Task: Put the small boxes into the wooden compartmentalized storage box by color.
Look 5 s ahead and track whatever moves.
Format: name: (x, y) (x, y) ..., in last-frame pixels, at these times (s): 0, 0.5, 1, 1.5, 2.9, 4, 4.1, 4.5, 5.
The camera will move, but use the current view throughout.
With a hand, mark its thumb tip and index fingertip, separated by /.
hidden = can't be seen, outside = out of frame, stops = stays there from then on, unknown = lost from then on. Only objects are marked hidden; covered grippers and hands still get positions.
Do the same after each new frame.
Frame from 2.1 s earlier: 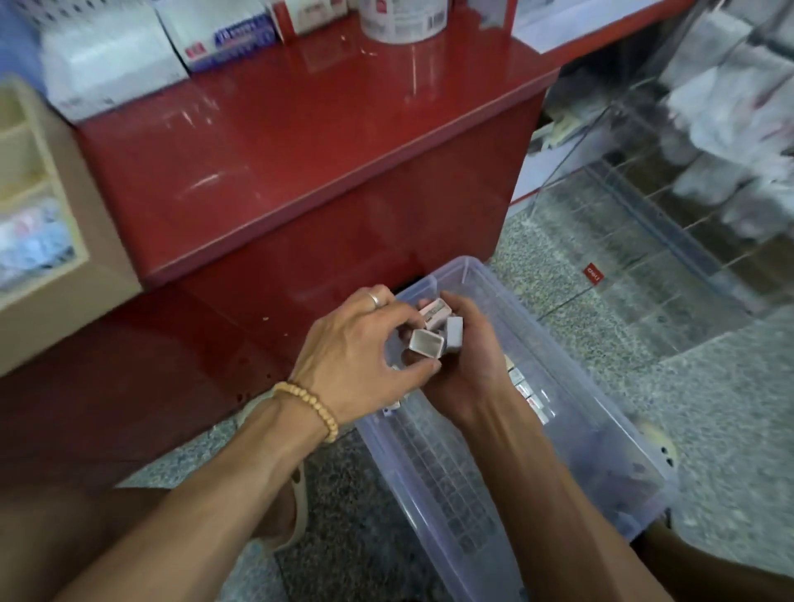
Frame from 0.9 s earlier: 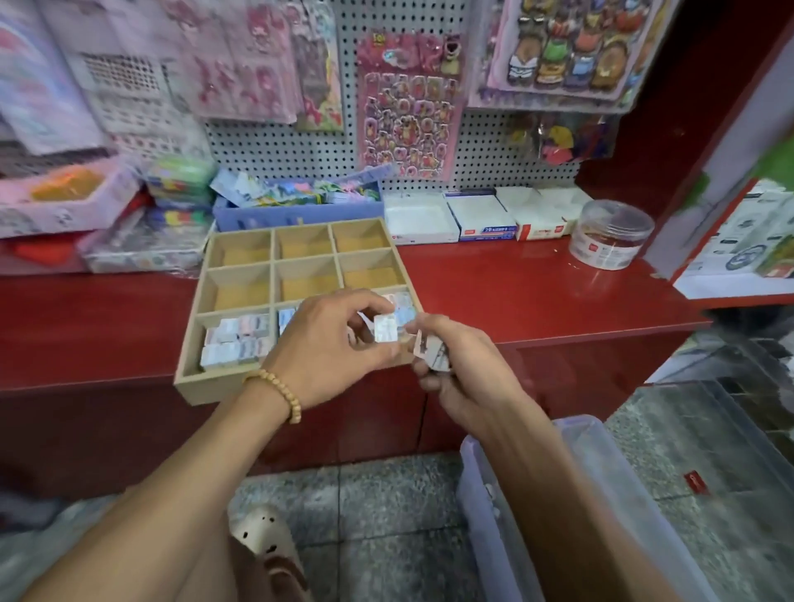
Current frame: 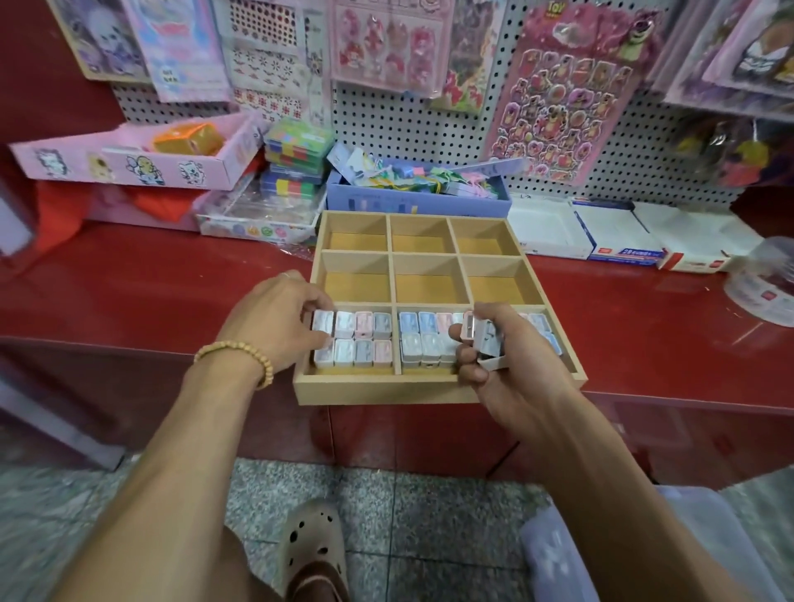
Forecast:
handful of small pastel boxes: (484, 340) (468, 332) (437, 327) (443, 308) (447, 317) (435, 322) (432, 321) (423, 330) hidden
small pink box: (468, 326) (451, 320) (414, 309) (403, 307) hidden hidden hidden hidden hidden
small grey box: hidden hidden hidden hidden hidden hidden (427, 321) (416, 329) (395, 326)
left hand: (332, 338)/(335, 306) (327, 332)/(330, 311) (417, 332)/(411, 293) (401, 325)/(409, 301) (426, 336)/(415, 295) (374, 358)/(369, 324) (378, 358)/(371, 323) (405, 349)/(404, 307) (403, 354)/(402, 315)
right hand: (466, 309)/(460, 321) (448, 303)/(441, 312) (414, 294)/(411, 307) (399, 296)/(403, 326) (423, 312)/(421, 310) (423, 308)/(425, 315) (425, 314)/(425, 314) (416, 324)/(426, 321) (394, 312)/(404, 330)

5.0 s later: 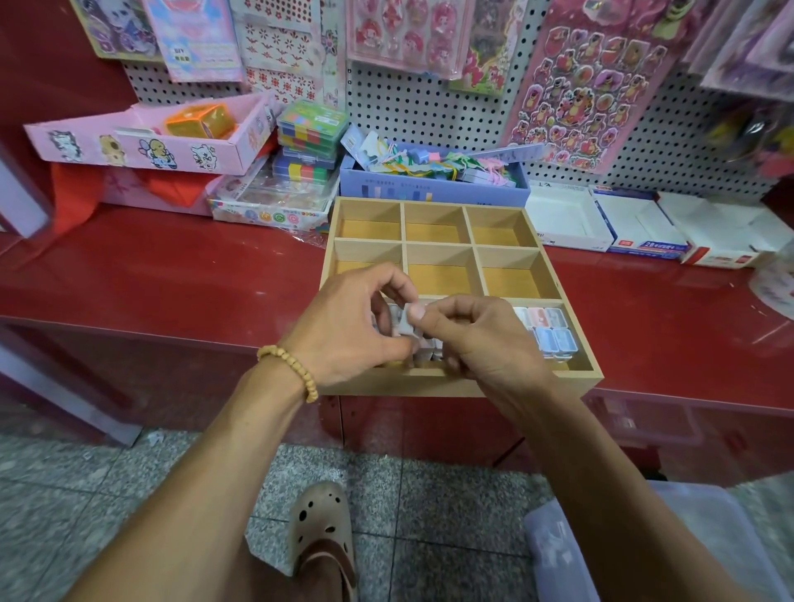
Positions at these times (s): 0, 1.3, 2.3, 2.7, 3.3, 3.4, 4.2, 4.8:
small white box: hidden (419, 319) (337, 331) stops
handful of small blue, pink and white boxes: hidden hidden hidden hidden hidden hidden outside (549, 538)
left hand: (417, 349)/(417, 309) (394, 340)/(390, 287) (349, 353)/(349, 313) (348, 351)/(345, 316) (429, 366)/(431, 349) (471, 409)/(478, 391) (636, 526)/(608, 516) (590, 514)/(559, 478)
right hand: (408, 306)/(418, 323) (410, 309)/(414, 312) (461, 288)/(448, 277) (460, 291)/(448, 279) (556, 306)/(541, 290) (597, 328)/(582, 311) outside (551, 549)/(547, 528)

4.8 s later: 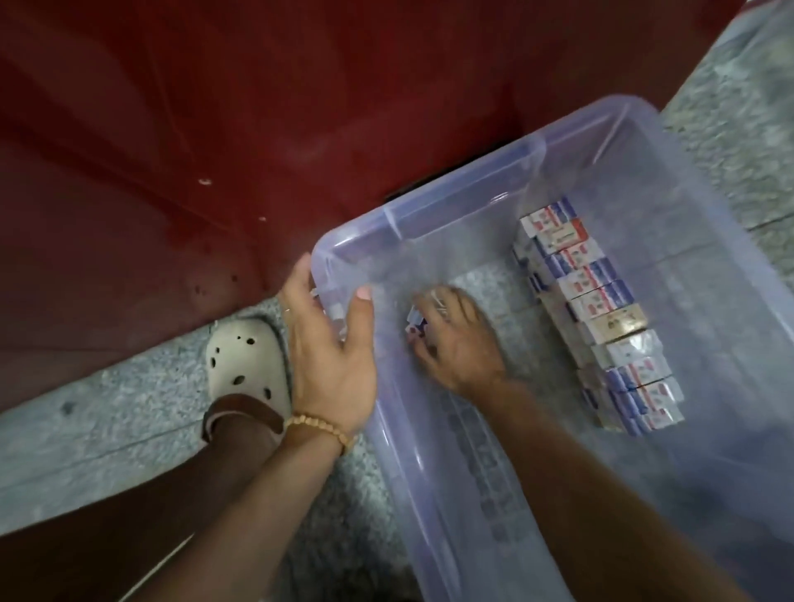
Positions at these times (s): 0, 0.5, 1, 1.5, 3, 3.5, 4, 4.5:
handful of small blue, pink and white boxes: (426, 315) (433, 320) (443, 325) (459, 321) hidden hidden hidden hidden
right hand: (418, 332)/(421, 305) (423, 344)/(419, 320) (432, 338)/(438, 326) (457, 338)/(456, 326) unknown

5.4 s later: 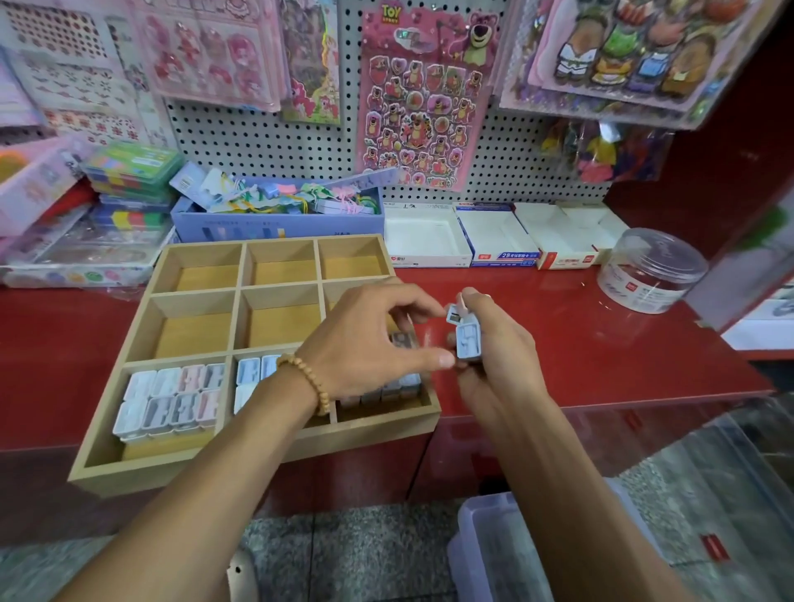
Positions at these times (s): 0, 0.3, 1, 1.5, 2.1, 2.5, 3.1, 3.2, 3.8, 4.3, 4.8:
handful of small blue, pink and white boxes: (465, 331) (446, 334) (469, 354) (455, 352) (449, 348) (440, 353) (471, 366) (472, 368) (455, 367) (432, 363) (442, 368)
small blue box: (468, 340) (442, 341) (384, 349) hidden hidden hidden (383, 345) stops
small blue box: hidden hidden (453, 341) (433, 339) (409, 329) (400, 332) (361, 341) (363, 342) hidden hidden (363, 348)
small pink box: hidden hidden hidden (444, 328) (433, 325) (418, 330) (435, 343) (436, 343) (411, 339) (373, 335) (342, 350)
small blue box: hidden hidden (471, 350) (456, 351) (448, 347) (435, 350) (479, 348) (480, 349) (460, 346) (433, 345) (437, 352)
left hand: (451, 355)/(443, 318) (446, 370)/(447, 329) (399, 362)/(387, 342) (417, 326)/(404, 313) (409, 336)/(403, 321) (412, 358)/(395, 339) (379, 362)/(370, 334) (380, 365)/(375, 334) (414, 368)/(418, 328) (391, 360)/(384, 310) (361, 370)/(352, 341)
right hand: (455, 292)/(454, 303) (430, 289)/(430, 302) (454, 320)/(453, 328) (433, 317)/(427, 325) (424, 316)/(421, 318) (412, 319)/(405, 325) (433, 342)/(433, 343) (432, 342)/(436, 344) (410, 339)/(422, 344) (388, 337)/(396, 347) (435, 320)/(417, 349)

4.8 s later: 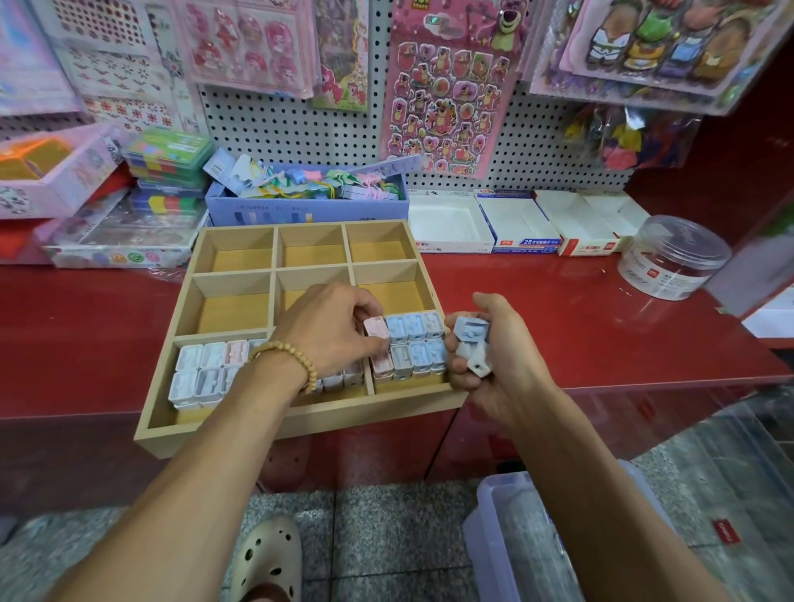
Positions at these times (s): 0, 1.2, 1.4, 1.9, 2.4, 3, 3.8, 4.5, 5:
handful of small blue, pink and white boxes: (473, 345) (495, 373) (503, 377) (517, 374) (513, 373) (513, 361) (494, 360) (517, 365) (481, 363)
small blue box: (470, 329) (449, 325) (450, 320) (439, 340) stops
small white box: hidden hidden hidden (515, 364) (510, 364) (480, 337) (419, 343) stops
left hand: (395, 347)/(385, 319) (466, 348)/(461, 301) (465, 338)/(462, 303) (455, 357)/(449, 325) (463, 363)/(452, 322) (483, 364)/(485, 327) (438, 363)/(427, 327) (451, 359)/(436, 319) (490, 384)/(488, 356)
right hand: (465, 300)/(449, 327) (457, 323)/(458, 333) (462, 317)/(468, 336) (505, 326)/(489, 339) (508, 328)/(491, 339) (503, 301)/(482, 334) (475, 335)/(456, 332) (498, 360)/(497, 344) (476, 353)/(479, 358)

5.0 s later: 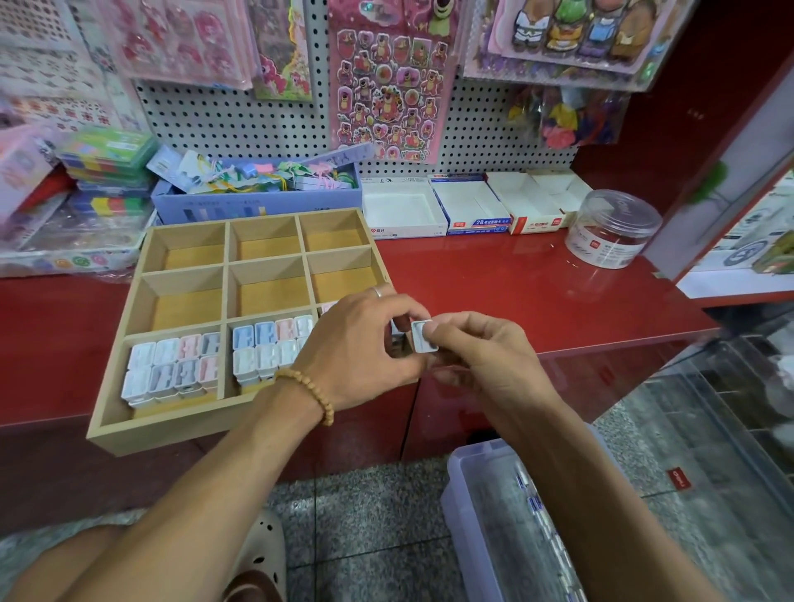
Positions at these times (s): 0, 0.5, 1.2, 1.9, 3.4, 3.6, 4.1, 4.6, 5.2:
handful of small blue, pink and white boxes: (423, 335) (349, 321) (355, 329) (369, 343) hidden hidden hidden hidden hidden
bunch of red, white and blue eraser boxes: hidden hidden (584, 585) (584, 585) (601, 593) (598, 594) (594, 592) outside (639, 544)
left hand: (433, 354)/(432, 328) (367, 333)/(359, 303) (376, 340)/(362, 303) (485, 466)/(496, 457) (549, 564)/(527, 551) (548, 563)/(527, 550) (546, 562)/(525, 548) (546, 562)/(527, 548) (577, 523)/(562, 502)
right hand: (421, 326)/(423, 331) (408, 322)/(401, 325) (460, 325)/(443, 321) (571, 388)/(557, 378) (593, 576)/(587, 596) (587, 574)/(590, 595) (580, 574)/(599, 596) (595, 586)/(606, 601) (621, 534)/(615, 511)

